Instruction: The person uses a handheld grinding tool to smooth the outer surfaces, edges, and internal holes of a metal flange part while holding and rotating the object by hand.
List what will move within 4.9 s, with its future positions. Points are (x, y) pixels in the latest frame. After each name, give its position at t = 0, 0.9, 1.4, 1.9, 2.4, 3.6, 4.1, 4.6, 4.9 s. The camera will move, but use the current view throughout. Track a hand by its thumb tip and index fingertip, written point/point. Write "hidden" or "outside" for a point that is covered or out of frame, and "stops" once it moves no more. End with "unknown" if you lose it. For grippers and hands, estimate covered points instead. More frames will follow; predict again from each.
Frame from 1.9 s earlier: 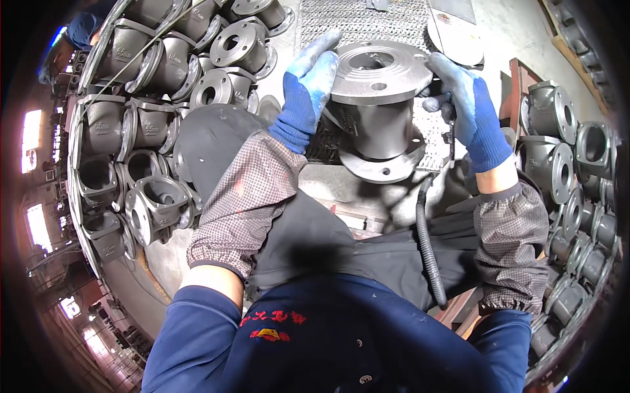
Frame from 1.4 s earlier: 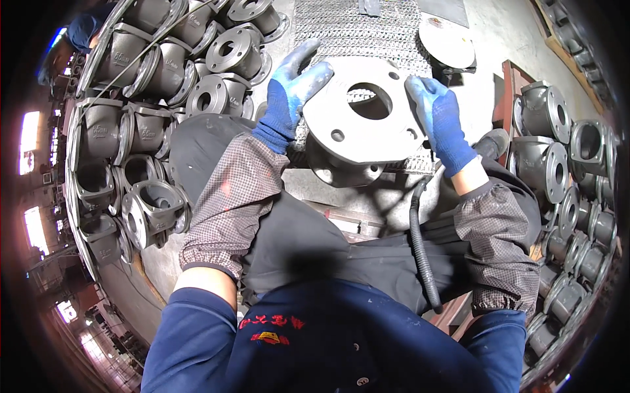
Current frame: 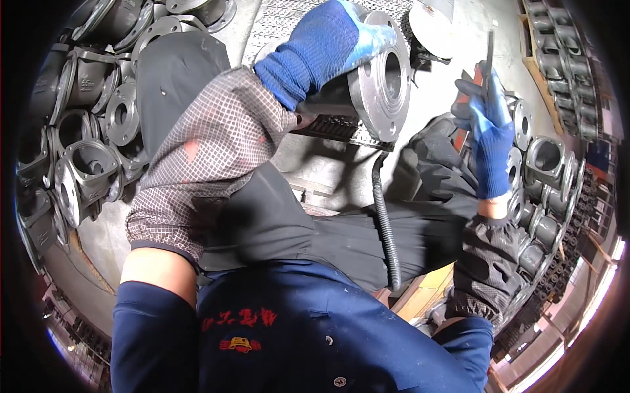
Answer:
gray cast metal flanged valve body: (340, 84) (357, 88) (353, 91) (351, 91) (359, 96) (345, 96) (339, 94) (327, 84) (328, 83)
thin flat metal file tool: (488, 84) (454, 101) (446, 94) (476, 116) (481, 123) hidden hidden (393, 146) (386, 141)
left hand: (397, 33)/(382, 31) (415, 39)/(407, 28) (412, 37)/(402, 23) (412, 35)/(407, 16) (410, 43)/(399, 35) (416, 48)/(402, 38) (375, 52)/(358, 33) (349, 42)/(353, 24) (338, 43)/(341, 28)
right hand: (476, 99)/(483, 69) (472, 114)/(459, 90) (466, 105)/(448, 86) (458, 110)/(443, 86) (451, 121)/(442, 106) (431, 75)/(451, 70) (460, 92)/(447, 75) (396, 154)/(391, 128) (387, 147)/(384, 126)

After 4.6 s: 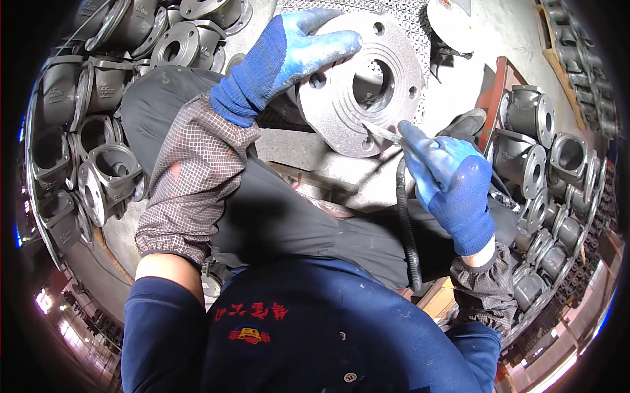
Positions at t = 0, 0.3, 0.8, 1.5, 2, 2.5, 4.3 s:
gray cast metal flanged valve body: (345, 86) (346, 85) (349, 85) (353, 87) (357, 92) (365, 90) (351, 92)
left hand: (363, 44)/(366, 23) (353, 44)/(355, 29) (356, 50)/(361, 27) (366, 35)/(360, 25) (384, 36)/(372, 25) (391, 43)/(382, 32) (312, 24)/(341, 21)
right hand: (417, 155)/(411, 129) (408, 148)/(404, 127) (422, 145)/(421, 131) (411, 144)/(413, 132) (407, 149)/(404, 140) (485, 93)/(471, 79) (418, 86)/(401, 51)

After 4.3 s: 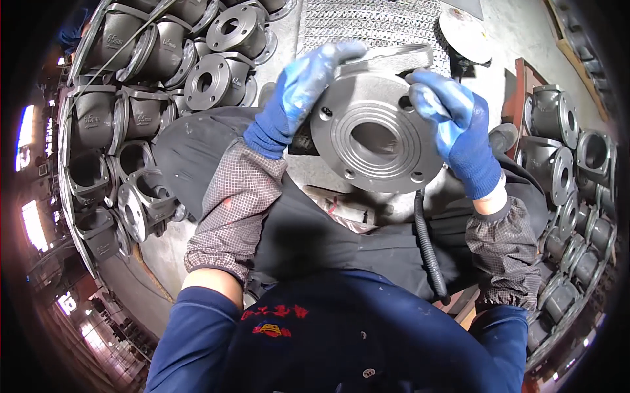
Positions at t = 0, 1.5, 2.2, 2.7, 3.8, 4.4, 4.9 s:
gray cast metal flanged valve body: (374, 120) (436, 94) (431, 113) (386, 105) (375, 112) (406, 122) (419, 116)
thin flat metal file tool: hidden (513, 138) (510, 150) (465, 128) (466, 137) (459, 151) (498, 119)
left hand: (330, 60)/(357, 51) (370, 74)/(379, 61) (374, 100)/(380, 70) (332, 95)/(339, 77) (323, 102)/(312, 66) (378, 104)/(380, 60) (385, 83)/(385, 47)
right hand: (435, 107)/(415, 75) (501, 122)/(497, 106) (489, 140)/(484, 129) (448, 124)/(442, 117) (441, 146)/(437, 124) (442, 146)/(444, 137) (495, 117)/(488, 101)

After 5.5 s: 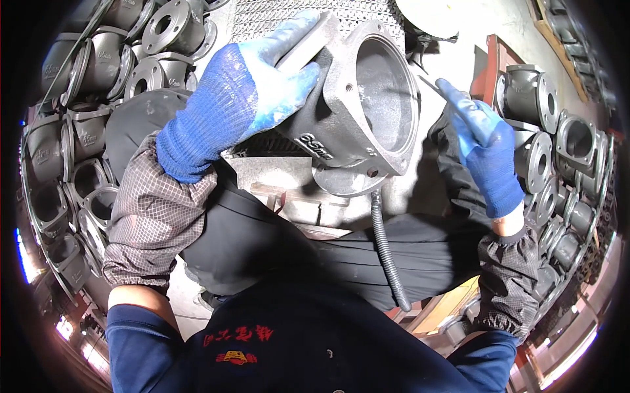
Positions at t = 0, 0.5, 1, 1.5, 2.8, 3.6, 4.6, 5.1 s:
gray cast metal flanged valve body: (345, 106) (344, 107) (344, 107) (345, 107) (338, 142) (313, 116) (331, 131) (337, 133)
thin flat metal file tool: (448, 98) (453, 105) (457, 107) (455, 114) (405, 186) (453, 117) (418, 128) (456, 134)
left hand: (313, 73)/(322, 34) (319, 70)/(326, 17) (323, 73)/(329, 18) (321, 74)/(326, 18) (279, 150)/(287, 84) (255, 119)/(238, 66) (330, 144)/(304, 66) (342, 149)/(324, 81)
right hand: (459, 115)/(446, 85) (450, 104)/(425, 73) (461, 117)/(425, 79) (457, 112)/(424, 77) (424, 123)/(415, 109) (448, 74)/(425, 75) (443, 151)/(423, 125) (462, 139)/(448, 115)

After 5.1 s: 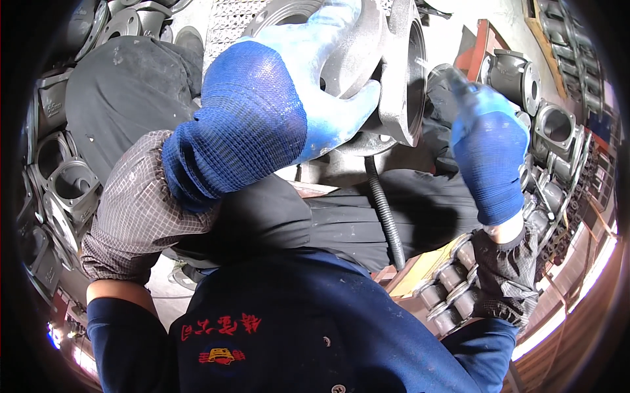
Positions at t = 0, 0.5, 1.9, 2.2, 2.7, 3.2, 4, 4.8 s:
gray cast metal flanged valve body: (368, 74) (368, 74) (310, 45) (309, 33) (316, 30) (302, 32) (316, 36) (278, 53)
thin flat metal file tool: (463, 96) (462, 83) hidden hidden hidden (333, 132) (454, 138) (381, 108)
left hand: (377, 89)/(355, 23) (369, 86)/(358, 28) (246, 10)/outside (233, 2)/outside (250, 8)/outside (269, 25)/outside (294, 49)/outside (230, 75)/(197, 46)
right hand: (469, 101)/(457, 78) (428, 63)/(459, 56) (397, 45)/(380, 38) (398, 39)/(382, 29) (391, 51)/(388, 36) (381, 64)/(363, 52) (460, 98)/(444, 78) (386, 130)/(383, 90)

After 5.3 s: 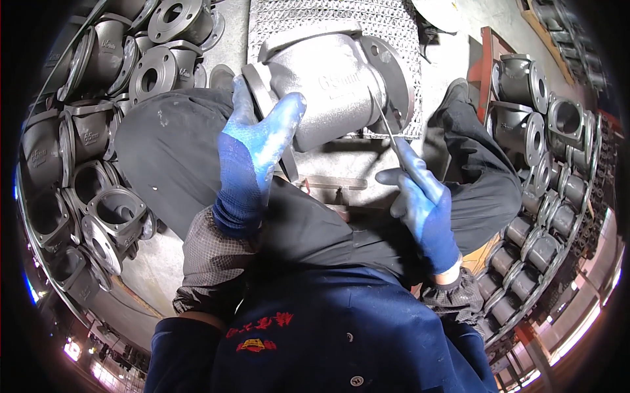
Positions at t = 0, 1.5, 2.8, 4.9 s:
gray cast metal flanged valve body: (325, 90) (330, 89) (348, 86) (341, 85)
thin flat metal file tool: (399, 157) (410, 155) (405, 129) (433, 114)
left hand: (292, 103)/(244, 78) (306, 107)/(247, 74) (333, 124)/(276, 69) (322, 118)/(268, 72)
right hand: (406, 178)/(398, 147) (411, 170)/(410, 134) (410, 127)/(409, 113) (431, 128)/(433, 96)

